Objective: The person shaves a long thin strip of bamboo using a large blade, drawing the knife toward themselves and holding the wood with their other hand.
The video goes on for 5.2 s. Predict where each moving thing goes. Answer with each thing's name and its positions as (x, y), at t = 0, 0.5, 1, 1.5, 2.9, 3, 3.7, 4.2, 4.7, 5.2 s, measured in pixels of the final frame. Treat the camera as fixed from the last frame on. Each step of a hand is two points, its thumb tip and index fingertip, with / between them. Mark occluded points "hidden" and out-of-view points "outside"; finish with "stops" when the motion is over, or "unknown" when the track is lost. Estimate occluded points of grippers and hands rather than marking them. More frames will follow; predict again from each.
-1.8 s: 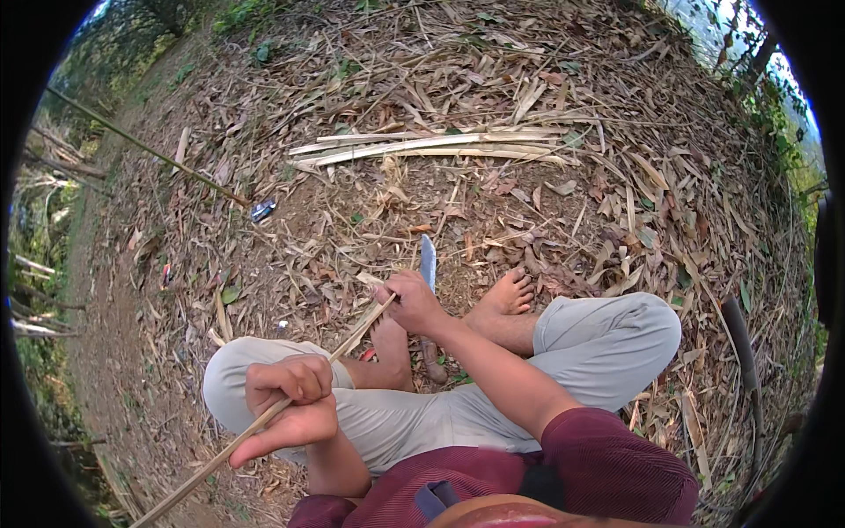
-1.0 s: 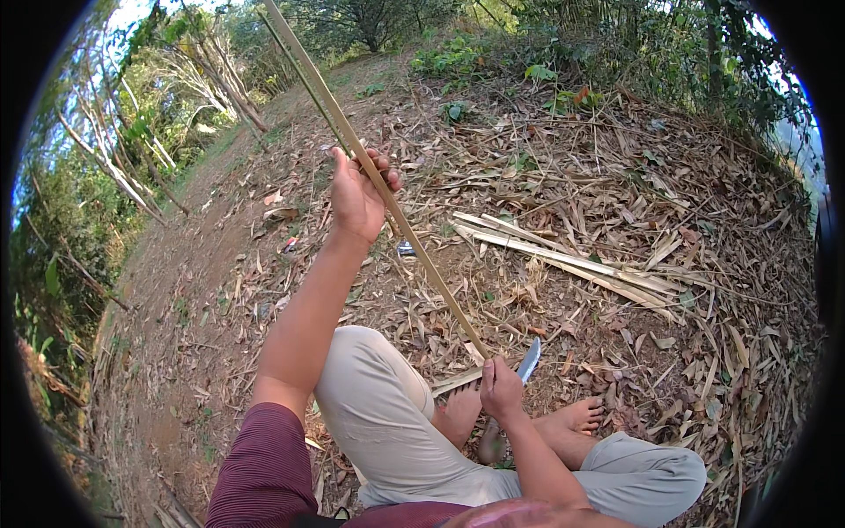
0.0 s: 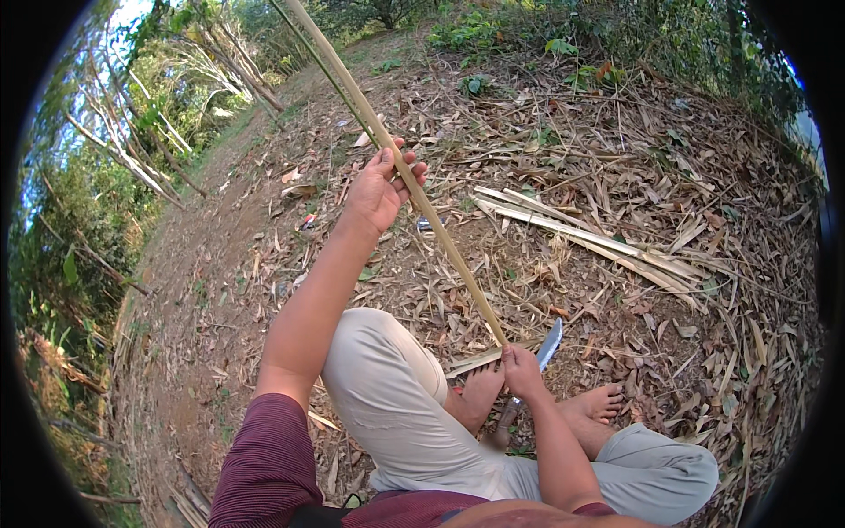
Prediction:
long thin bamboo strip: (399, 164) (412, 162) (399, 153) (415, 143) (428, 146) (429, 146) (436, 151) (437, 152) stops
left hand: (388, 149)/(400, 143) (404, 147)/(414, 138) (397, 131)/(406, 119) (417, 139)/(428, 135) (432, 143)/(439, 146) (431, 143)/(441, 148) (437, 155)/(449, 157) (440, 157)/(451, 158) (445, 158)/(453, 163) (447, 160)/(455, 164)
right hand: (506, 347)/(505, 359) (499, 350)/(498, 361) (521, 385)/(535, 381) (522, 382)/(542, 374) (521, 384)/(541, 373) (521, 383)/(541, 373) (522, 378)/(541, 371) (519, 378)/(542, 371) (519, 375)/(546, 367) (528, 373)/(552, 364)

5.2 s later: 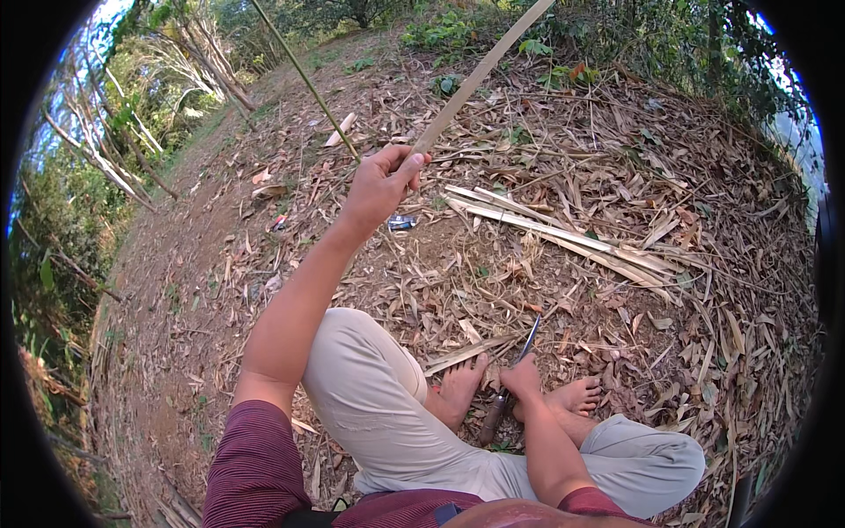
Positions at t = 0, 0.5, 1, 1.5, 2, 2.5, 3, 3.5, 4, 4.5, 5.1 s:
long thin bamboo strip: (415, 154) (412, 154) (396, 195) (470, 241) (501, 284) (526, 315) (526, 344) (526, 307) (523, 306) (505, 316) (519, 315)
large knife with wooden handle: (520, 359) (525, 358) (524, 342) (568, 288) (545, 318) (498, 336) (612, 269) (503, 323) (501, 323) (616, 283) (491, 339)
left hand: (421, 158)/(429, 162) (413, 159)/(418, 165) (386, 211)/(394, 230) (458, 258)/(477, 266) (494, 299)/(502, 312) (512, 344)/(511, 359) (515, 367)/(507, 381) (512, 327)/(519, 342) (511, 330)/(508, 350) (500, 326)/(500, 347) (502, 332)/(510, 332)
right hand: (504, 369)/(529, 360) (516, 364)/(535, 360) (520, 345)/(515, 354) (560, 304)/(560, 295) (565, 325)/(541, 334) (496, 356)/(529, 343) (610, 285)/(598, 320) (508, 340)/(535, 340) (498, 339)/(535, 336) (604, 294)/(593, 325) (494, 356)/(526, 346)

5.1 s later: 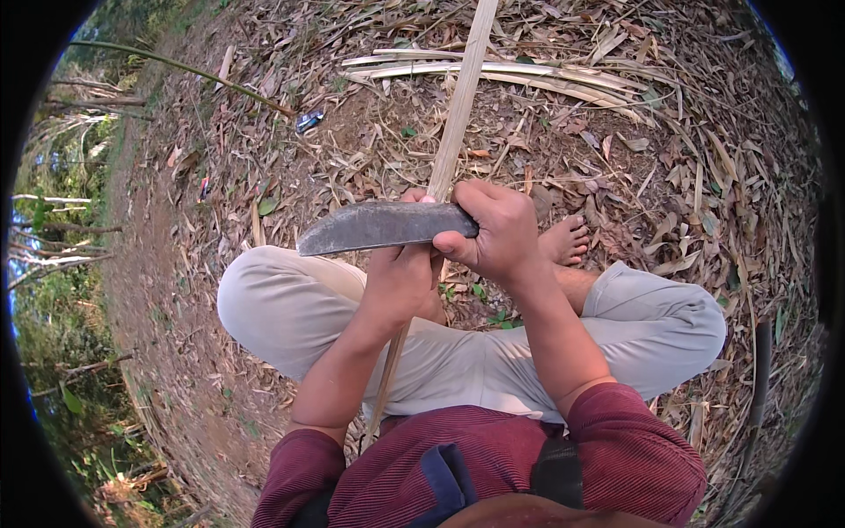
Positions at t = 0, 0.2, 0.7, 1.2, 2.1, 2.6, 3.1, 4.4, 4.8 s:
long thin bamboo strip: (441, 178) (446, 178) (440, 181) (466, 181) (466, 151) (459, 184) (437, 181) (457, 215) (478, 197)
large knife with wooden handle: (416, 222) (425, 215) (454, 171) (440, 220) (471, 178) (494, 130) (510, 199) (517, 148) (578, 119)
left hand: (425, 208)/(439, 203) (433, 212)/(443, 207) (431, 189)/(452, 214) (455, 223)/(456, 233) (450, 207)/(453, 214) (445, 234)/(448, 251) (425, 208)/(439, 235) (445, 248)/(456, 263) (449, 257)/(461, 276)
right hand: (421, 245)/(468, 213) (426, 239)/(475, 204) (470, 197)/(501, 197) (436, 245)/(486, 208) (464, 201)/(510, 182) (519, 144)/(541, 159) (519, 164)/(492, 183) (482, 160)/(502, 141) (558, 118)/(564, 115)

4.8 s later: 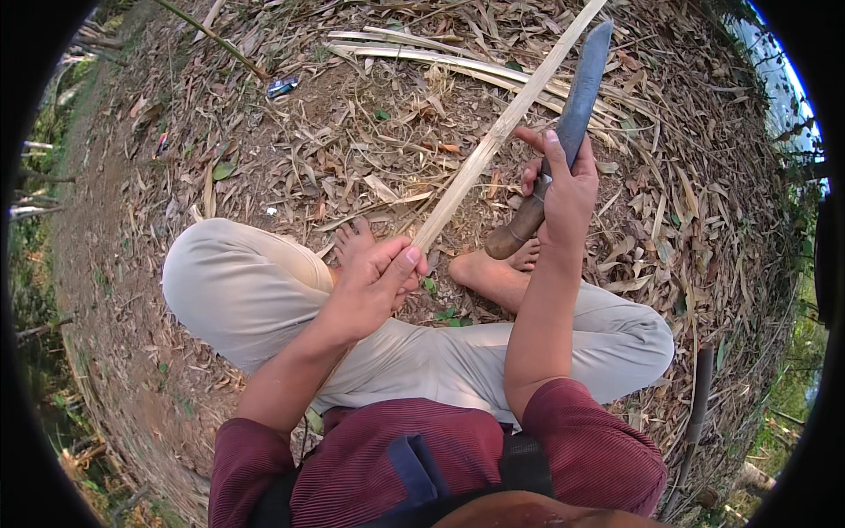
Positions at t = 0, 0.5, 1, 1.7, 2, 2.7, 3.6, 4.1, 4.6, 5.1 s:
long thin bamboo strip: (456, 191) (381, 162) (396, 180) (431, 197) (413, 187) (481, 202) (384, 186) (464, 199) (397, 174) (376, 161)
large knife with wooden handle: (569, 135) (378, 195) (359, 232) (546, 121) (532, 126) (584, 149) (350, 236) (543, 94) (368, 237) (451, 149)
left hand: (417, 248)/(425, 269) (372, 217)/(385, 225) (385, 242)/(390, 238) (402, 245)/(410, 262) (400, 223)/(416, 239) (412, 271)/(418, 298) (371, 224)/(377, 254) (420, 257)/(420, 289) (385, 227)/(393, 255) (378, 234)/(390, 258)
right hand: (550, 130)/(555, 128) (434, 212)/(426, 175) (400, 192)/(418, 210) (523, 151)/(523, 174) (486, 137)/(475, 156) (551, 130)/(528, 137) (371, 255)/(412, 224) (533, 137)/(517, 177) (383, 253)/(422, 239) (461, 168)/(455, 207)

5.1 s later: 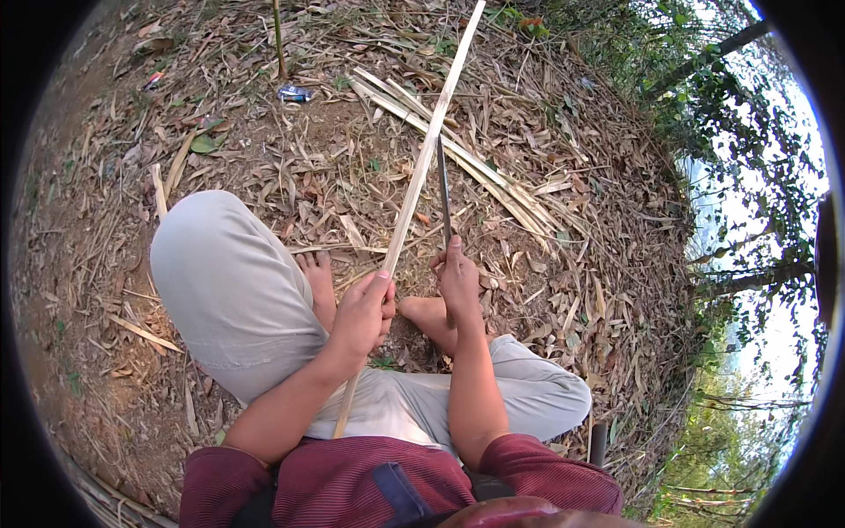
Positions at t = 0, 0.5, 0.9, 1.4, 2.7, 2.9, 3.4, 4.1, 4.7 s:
long thin bamboo strip: (408, 211) (413, 181) (420, 187) (484, 175) (515, 193) (483, 191) (502, 201) (438, 155) (480, 157)
large knife with wooden handle: (446, 222) (456, 280) (569, 271) (517, 144) (572, 139) (570, 146) (521, 143) (520, 137) (449, 186)
left hand: (386, 272)/(390, 296) (382, 274)/(384, 294) (394, 272)/(395, 292) (461, 223)/(464, 245) (498, 213)/(497, 239) (485, 207)/(482, 229) (530, 236)/(499, 225) (429, 169)/(449, 201) (460, 194)/(471, 206)
right hand: (452, 239)/(430, 270) (445, 268)/(440, 276) (578, 278)/(556, 262) (547, 190)/(540, 169) (576, 162)/(576, 172) (544, 152)/(543, 172) (485, 158)/(479, 165) (497, 144)/(485, 172) (474, 206)/(491, 184)

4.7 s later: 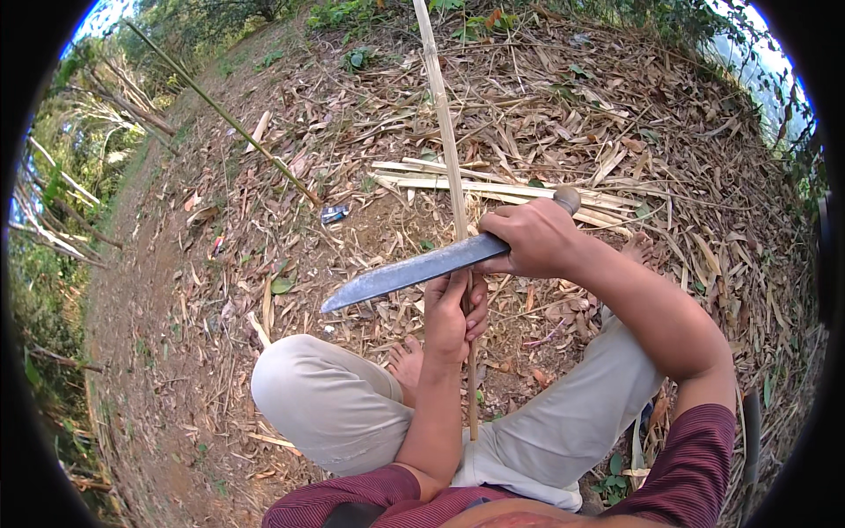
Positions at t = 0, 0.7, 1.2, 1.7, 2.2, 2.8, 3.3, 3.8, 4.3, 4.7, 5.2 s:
long thin bamboo strip: (459, 218) (488, 184) (468, 161) (435, 160) (370, 159) (358, 130) (360, 196) (403, 239) (452, 259) (453, 269) (439, 260)
large knife with wooden handle: (449, 259) (490, 177) (466, 174) (442, 199) (409, 208) (429, 200) (438, 215) (418, 277) (423, 347) (435, 351) (443, 301)
left hand: (458, 263)/(475, 268) (412, 362)/(397, 349) (429, 359)/(410, 340) (342, 293)/(322, 278) (374, 159)/(407, 179) (355, 143)/(378, 125) (362, 176)/(389, 199) (377, 274)/(397, 255) (423, 308)/(452, 310) (443, 315)/(451, 320) (437, 317)/(457, 325)
right hand: (482, 264)/(491, 232) (496, 214)/(506, 228) (491, 203)/(511, 222) (450, 227)/(456, 232) (426, 244)/(434, 245) (452, 249)/(477, 226) (460, 275)/(479, 243) (458, 310)/(491, 254) (453, 370)/(481, 290) (460, 349)/(494, 288) (473, 313)/(519, 248)

